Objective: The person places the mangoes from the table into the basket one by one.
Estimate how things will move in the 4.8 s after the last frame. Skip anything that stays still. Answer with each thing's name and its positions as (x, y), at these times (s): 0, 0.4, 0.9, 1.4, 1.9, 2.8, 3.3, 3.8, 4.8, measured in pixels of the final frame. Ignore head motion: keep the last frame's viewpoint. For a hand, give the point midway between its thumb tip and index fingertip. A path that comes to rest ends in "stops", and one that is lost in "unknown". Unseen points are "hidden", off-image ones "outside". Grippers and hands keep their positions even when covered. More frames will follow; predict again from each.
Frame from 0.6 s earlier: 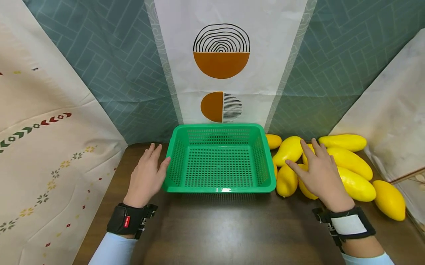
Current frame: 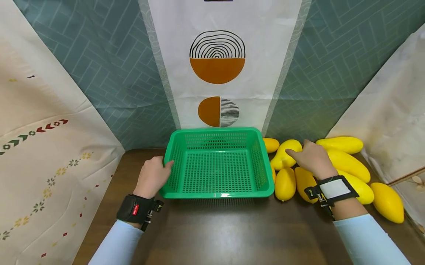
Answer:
large yellow mango: (286, 154) (286, 154) (285, 152) (285, 151) (288, 149) (240, 133) (230, 143) (229, 149) (229, 153)
right hand: (294, 149) (289, 157) (283, 155) (283, 155) (286, 152) (242, 134) (230, 142) (229, 149) (230, 152)

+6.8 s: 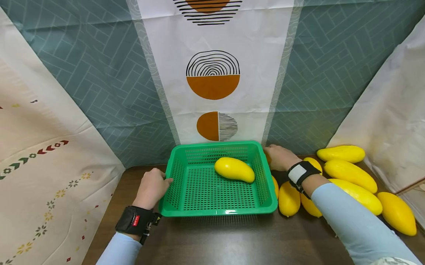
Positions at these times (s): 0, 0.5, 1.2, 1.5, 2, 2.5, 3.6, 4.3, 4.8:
small orange-yellow mango: hidden hidden (274, 155) (273, 148) (257, 143) (237, 160) (235, 183) (241, 189) (242, 187)
right hand: (260, 159) (263, 161) (275, 159) (275, 152) (257, 147) (241, 166) (233, 182) (238, 179) (254, 161)

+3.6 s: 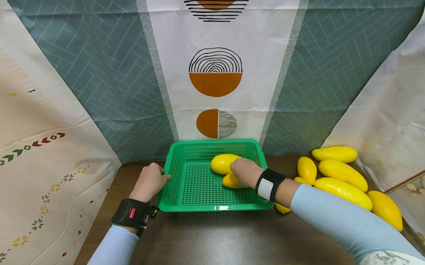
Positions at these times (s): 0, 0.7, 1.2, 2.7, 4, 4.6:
small orange-yellow mango: (233, 180) (243, 188) (258, 178) stops
small orange-yellow mango: (273, 184) (273, 184) (273, 184) (272, 178) (268, 162) (268, 162)
right hand: (232, 179) (237, 177) (254, 159) (268, 179) (264, 164) (265, 165)

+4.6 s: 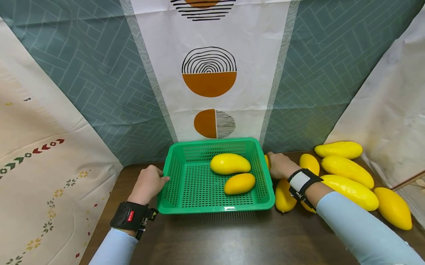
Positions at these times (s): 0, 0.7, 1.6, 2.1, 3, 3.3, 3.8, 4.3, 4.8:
small orange-yellow mango: (268, 161) (272, 152) (245, 162) (238, 186) (238, 195) (237, 196) (237, 199) (240, 197) (242, 197)
right hand: (265, 164) (273, 152) (245, 163) (240, 185) (236, 193) (235, 194) (236, 197) (241, 191) (256, 155)

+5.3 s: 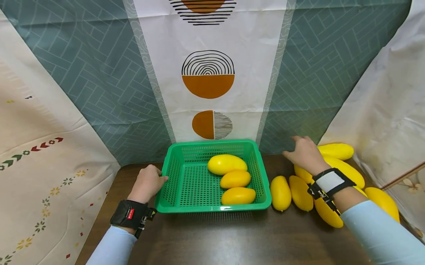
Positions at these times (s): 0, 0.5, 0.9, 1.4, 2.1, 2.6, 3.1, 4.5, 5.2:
small orange-yellow mango: (302, 172) (302, 172) (298, 169) (293, 163) (290, 163) (286, 159) (274, 147) (205, 166) (202, 175)
right hand: (286, 146) (296, 163) (297, 169) (293, 164) (290, 163) (287, 158) (275, 146) (204, 168) (203, 177)

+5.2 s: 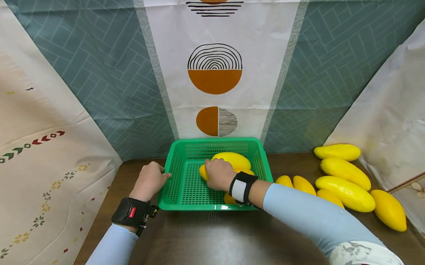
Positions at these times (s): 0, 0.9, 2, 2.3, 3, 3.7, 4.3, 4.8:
small orange-yellow mango: (207, 173) (207, 184) (213, 186) stops
small orange-yellow mango: (284, 181) (284, 181) (284, 181) (284, 181) (284, 181) (291, 195) (288, 189) (291, 157)
right hand: (207, 175) (205, 184) (239, 153) (265, 150) (284, 186) (278, 193) (277, 185) (281, 156)

